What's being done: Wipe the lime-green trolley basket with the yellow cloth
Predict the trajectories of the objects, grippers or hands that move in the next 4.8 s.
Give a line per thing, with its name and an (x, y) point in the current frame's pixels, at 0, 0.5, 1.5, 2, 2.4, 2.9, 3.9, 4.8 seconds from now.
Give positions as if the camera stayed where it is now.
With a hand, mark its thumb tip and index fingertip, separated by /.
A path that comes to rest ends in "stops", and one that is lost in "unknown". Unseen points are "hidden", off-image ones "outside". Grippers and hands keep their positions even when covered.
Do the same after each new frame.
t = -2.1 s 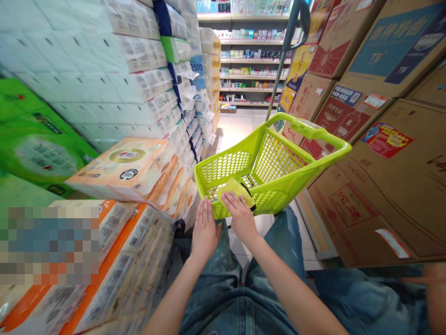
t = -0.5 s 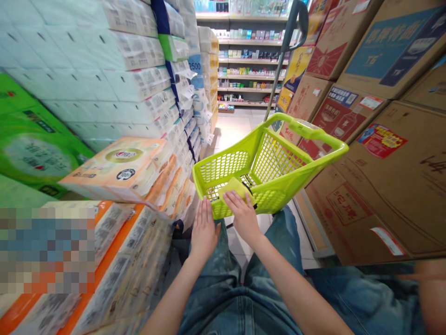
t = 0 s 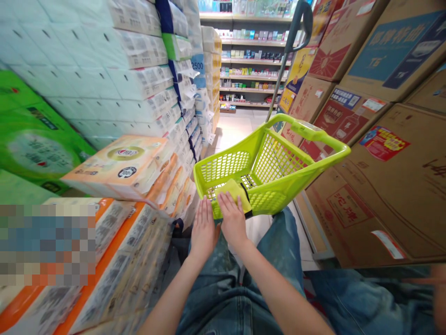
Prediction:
yellow cloth with black trim: (233, 195) (266, 185) (261, 189) (237, 193) (247, 192) (250, 189) (268, 184) (260, 189)
right hand: (226, 214)/(216, 195) (264, 203)/(252, 183) (256, 208)/(247, 185) (240, 211)/(226, 195) (243, 209)/(232, 191) (251, 206)/(238, 189) (266, 203)/(254, 182) (254, 206)/(244, 185)

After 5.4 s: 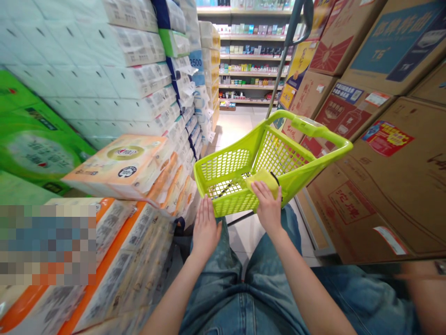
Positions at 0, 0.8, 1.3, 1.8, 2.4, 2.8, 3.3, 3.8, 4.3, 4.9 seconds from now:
yellow cloth with black trim: (263, 184) (256, 185) (227, 195) (265, 183) (226, 195) (269, 181) (226, 196) (264, 185) (233, 192) (231, 193)
right hand: (262, 203)/(249, 183) (258, 203)/(245, 185) (222, 213)/(211, 198) (265, 204)/(252, 183) (220, 215)/(208, 200) (266, 201)/(255, 181) (218, 214)/(208, 199) (259, 203)/(249, 182) (235, 210)/(220, 196) (226, 212)/(214, 196)

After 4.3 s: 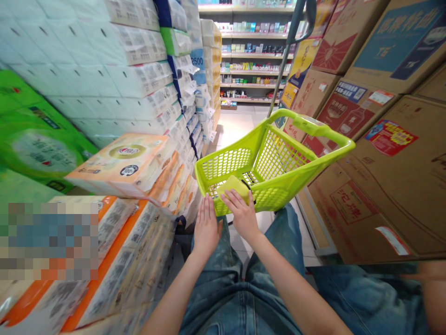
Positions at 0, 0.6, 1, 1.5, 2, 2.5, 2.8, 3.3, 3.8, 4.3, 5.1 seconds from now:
yellow cloth with black trim: (234, 191) (232, 192) (254, 184) (230, 193) (266, 183) (228, 194) (270, 181) (228, 193) (260, 186) (240, 188) (235, 190)
right hand: (236, 209)/(222, 195) (227, 210)/(215, 195) (256, 202)/(242, 186) (225, 211)/(214, 195) (264, 202)/(252, 182) (229, 212)/(215, 198) (268, 201)/(256, 180) (226, 213)/(212, 199) (255, 204)/(244, 184) (245, 207)/(229, 192) (238, 208)/(223, 195)

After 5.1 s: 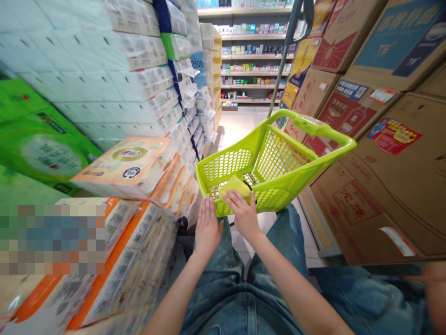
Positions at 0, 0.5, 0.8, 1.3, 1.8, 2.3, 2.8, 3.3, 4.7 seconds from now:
yellow cloth with black trim: (236, 191) (231, 194) (242, 190) (227, 195) (268, 180) (227, 193) (251, 188) (255, 185) (229, 194)
right hand: (239, 209)/(223, 196) (225, 212)/(214, 197) (246, 209)/(231, 194) (222, 214)/(210, 199) (266, 201)/(255, 181) (227, 212)/(213, 198) (245, 207)/(236, 186) (256, 205)/(243, 186) (229, 214)/(215, 199)

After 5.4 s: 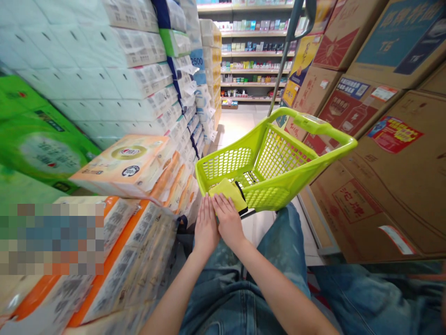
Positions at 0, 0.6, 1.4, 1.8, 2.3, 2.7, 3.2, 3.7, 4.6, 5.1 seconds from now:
yellow cloth with black trim: (228, 195) (245, 189) (241, 189) (240, 189) (233, 192) (251, 185) (229, 193) (268, 182) (243, 189) (262, 181)
right hand: (222, 214)/(210, 198) (238, 208)/(229, 189) (236, 209)/(225, 191) (245, 206)/(230, 192) (227, 211)/(215, 195) (255, 203)/(240, 187) (224, 211)/(211, 197) (263, 201)/(253, 180) (237, 208)/(226, 189) (263, 201)/(248, 184)

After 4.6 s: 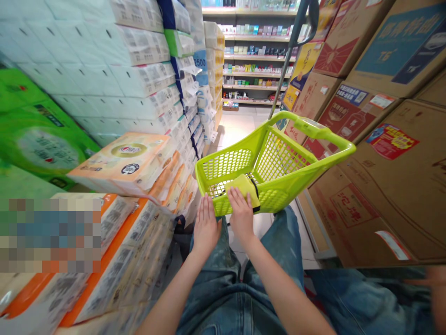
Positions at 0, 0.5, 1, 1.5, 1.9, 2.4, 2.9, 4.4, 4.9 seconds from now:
yellow cloth with black trim: (242, 190) (261, 183) (226, 194) (253, 188) (234, 190) (232, 192) (267, 182) (261, 185) (226, 194)
right hand: (235, 209)/(225, 190) (261, 203)/(247, 185) (222, 213)/(209, 200) (248, 207)/(238, 187) (241, 210)/(224, 198) (226, 211)/(215, 195) (267, 201)/(252, 185) (262, 210)/(248, 190) (221, 215)/(209, 200)

